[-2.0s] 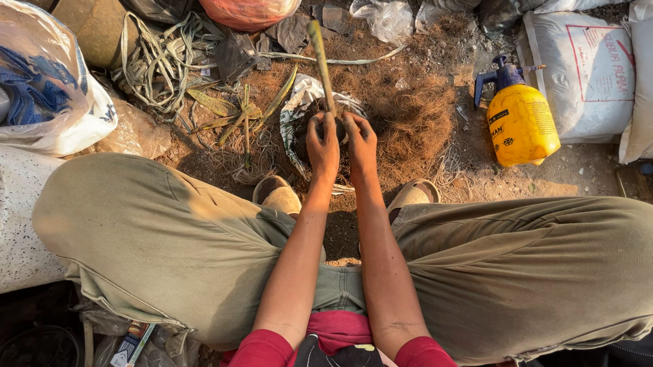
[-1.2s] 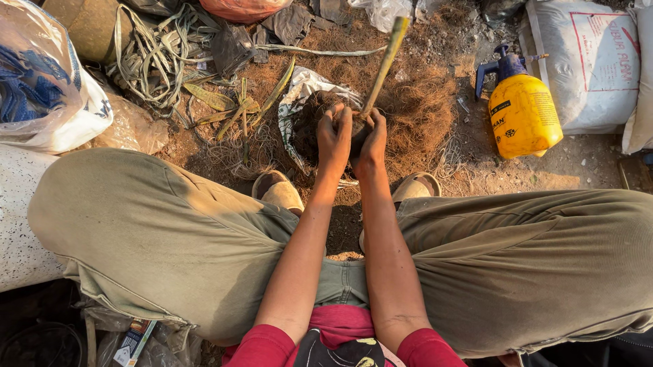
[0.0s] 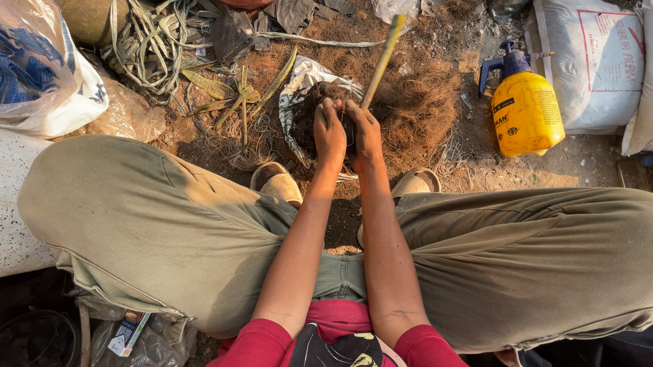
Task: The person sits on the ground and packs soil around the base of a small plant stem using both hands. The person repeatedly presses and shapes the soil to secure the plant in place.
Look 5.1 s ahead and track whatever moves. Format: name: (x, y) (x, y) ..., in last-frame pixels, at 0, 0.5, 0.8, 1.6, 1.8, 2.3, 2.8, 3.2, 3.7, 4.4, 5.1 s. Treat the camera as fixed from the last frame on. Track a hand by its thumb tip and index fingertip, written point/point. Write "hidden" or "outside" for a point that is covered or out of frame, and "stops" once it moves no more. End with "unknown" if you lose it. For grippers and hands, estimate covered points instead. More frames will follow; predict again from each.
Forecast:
plant stem with soil ball: (357, 115) (355, 113) (360, 115) (365, 121) (366, 122) (365, 121) (353, 116) (359, 120) (347, 107) (350, 102) (353, 101)
left hand: (326, 102)/(339, 103) (327, 101)/(341, 100) (337, 102)/(342, 102) (345, 108)/(345, 107) (346, 110)/(347, 106) (344, 106)/(346, 100) (327, 104)/(333, 104) (334, 105)/(340, 103) (323, 100)/(331, 101) (334, 100)/(343, 100) (340, 94)/(330, 89)
right hand: (353, 106)/(345, 108) (356, 104)/(345, 103) (360, 106)/(353, 107) (368, 111)/(360, 110) (370, 110)/(363, 108) (366, 109)/(358, 111) (353, 110)/(343, 105) (358, 106)/(354, 110) (354, 106)/(348, 97) (364, 103)/(346, 100) (374, 102)/(346, 101)

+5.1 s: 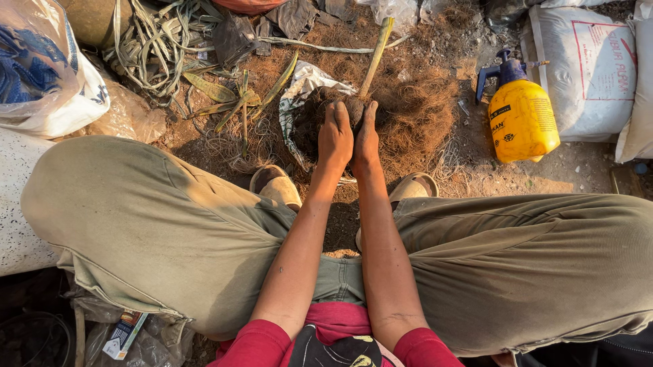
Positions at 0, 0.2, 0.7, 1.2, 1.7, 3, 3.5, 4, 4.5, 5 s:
plant stem with soil ball: (355, 106) (356, 106) (355, 98) (354, 103) (347, 108) (354, 123) (354, 125) (357, 129) (349, 113) (354, 117)
left hand: (342, 99)/(332, 94) (362, 110)/(345, 102) (339, 103)/(341, 96) (342, 102)/(348, 96) (329, 103)/(344, 90) (347, 102)/(355, 116) (318, 100)/(345, 117) (339, 100)/(339, 120) (314, 104)/(336, 105) (327, 105)/(341, 109)
right hand: (376, 107)/(348, 106) (382, 105)/(352, 110) (372, 99)/(349, 99) (368, 103)/(356, 97) (365, 101)/(351, 89) (372, 112)/(355, 111) (369, 115)/(353, 112) (368, 110)/(356, 116) (368, 107)/(350, 104) (370, 105)/(355, 104)

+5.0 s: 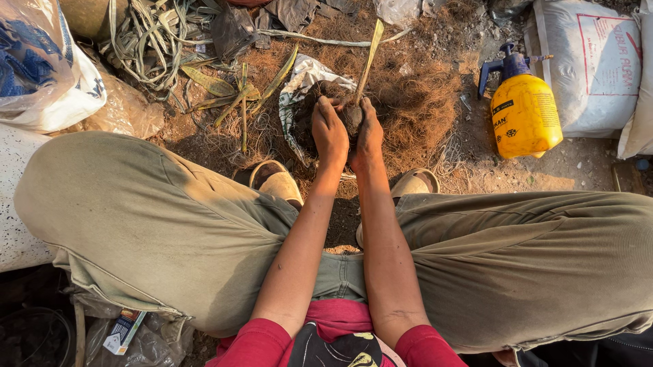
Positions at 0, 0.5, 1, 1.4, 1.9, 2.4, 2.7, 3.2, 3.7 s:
plant stem with soil ball: (352, 112) (364, 109) (364, 112) (372, 113) (372, 114) (374, 114) (365, 113) stops
left hand: (324, 99)/(339, 104) (341, 102)/(349, 95) (364, 105)/(357, 96) (362, 107)/(360, 101) (363, 110)/(362, 100) (369, 116)/(363, 101) (359, 104)/(355, 104) (348, 105)/(349, 105) (355, 111)/(355, 104)
right hand: (369, 99)/(353, 99) (381, 96)/(366, 96) (375, 97)/(360, 101) (386, 97)/(368, 101) (390, 100)/(373, 105) (390, 101)/(374, 105) (375, 98)/(358, 103) (373, 96)/(354, 102) (382, 98)/(361, 103)

